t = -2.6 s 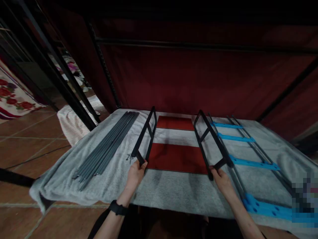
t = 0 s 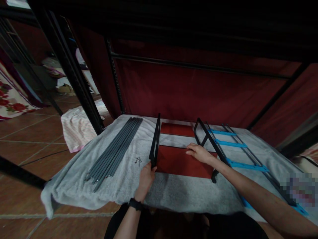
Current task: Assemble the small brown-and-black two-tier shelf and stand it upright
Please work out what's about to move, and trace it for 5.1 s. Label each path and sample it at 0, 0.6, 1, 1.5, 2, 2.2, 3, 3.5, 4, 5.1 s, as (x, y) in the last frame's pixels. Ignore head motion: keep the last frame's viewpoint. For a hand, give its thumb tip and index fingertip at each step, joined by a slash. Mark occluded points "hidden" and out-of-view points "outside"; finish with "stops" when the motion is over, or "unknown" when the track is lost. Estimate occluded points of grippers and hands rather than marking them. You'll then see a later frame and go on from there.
left hand: (154, 167)/(153, 164) (154, 167)/(152, 165) (159, 164)/(158, 161) (161, 166)/(159, 164) (159, 168)/(159, 166) (157, 169)/(157, 165) (149, 172)/(153, 166) (149, 172)/(152, 169) stops
right hand: (187, 152)/(186, 152) (185, 151)/(183, 151) (194, 153)/(189, 146) (222, 160)/(212, 152) (212, 162)/(210, 157) (212, 163)/(209, 155) (207, 165)/(204, 162) stops

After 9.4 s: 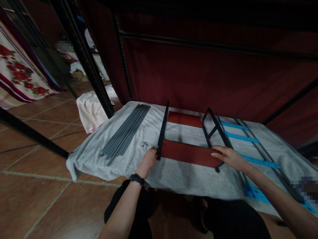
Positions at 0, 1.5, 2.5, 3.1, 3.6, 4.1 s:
left hand: (155, 155)/(158, 154) (156, 156)/(159, 156) (155, 155)/(157, 155) (155, 155)/(158, 154) (155, 155)/(158, 155) (142, 147)/(143, 144)

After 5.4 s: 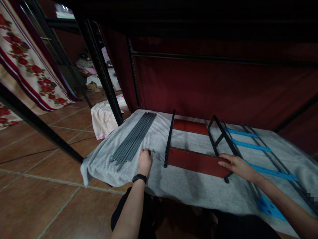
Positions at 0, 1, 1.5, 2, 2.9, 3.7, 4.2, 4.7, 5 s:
left hand: (147, 155)/(149, 153) (161, 148)/(162, 149) (163, 148)/(166, 148) (162, 149)/(169, 146) (167, 151)/(167, 141) (166, 152)/(171, 146) stops

